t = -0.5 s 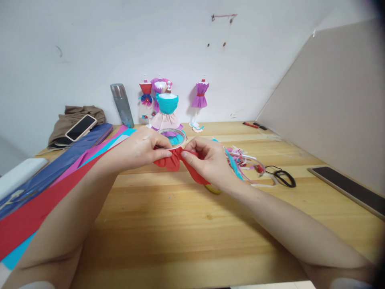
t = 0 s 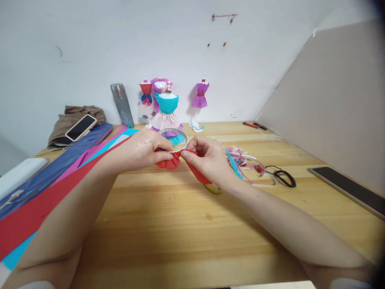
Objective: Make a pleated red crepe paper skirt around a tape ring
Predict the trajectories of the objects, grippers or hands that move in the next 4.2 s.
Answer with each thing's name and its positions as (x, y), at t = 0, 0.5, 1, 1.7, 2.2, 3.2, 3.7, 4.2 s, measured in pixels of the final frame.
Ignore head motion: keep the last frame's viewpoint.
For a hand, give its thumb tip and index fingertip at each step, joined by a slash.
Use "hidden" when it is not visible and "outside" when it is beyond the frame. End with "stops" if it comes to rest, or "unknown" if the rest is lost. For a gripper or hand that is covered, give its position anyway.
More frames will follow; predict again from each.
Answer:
red crepe paper strip: (173, 161) (174, 163) (178, 151) (179, 152) (180, 153) (176, 151) (175, 158) (182, 167)
white tape ring: (173, 140) (177, 143) (175, 131) (173, 131) (174, 131) (170, 131) (169, 136) (175, 141)
left hand: (172, 155)/(166, 162) (170, 156)/(172, 162) (168, 147)/(169, 150) (169, 146)/(171, 150) (168, 145)/(170, 149) (167, 143)/(166, 149) (160, 149)/(161, 155) (166, 156)/(171, 159)
right hand: (181, 152)/(188, 156) (181, 149)/(194, 153) (168, 207)/(190, 206) (177, 164)/(183, 176) (174, 167)/(176, 172) (180, 157)/(188, 163) (245, 129)/(244, 159) unknown

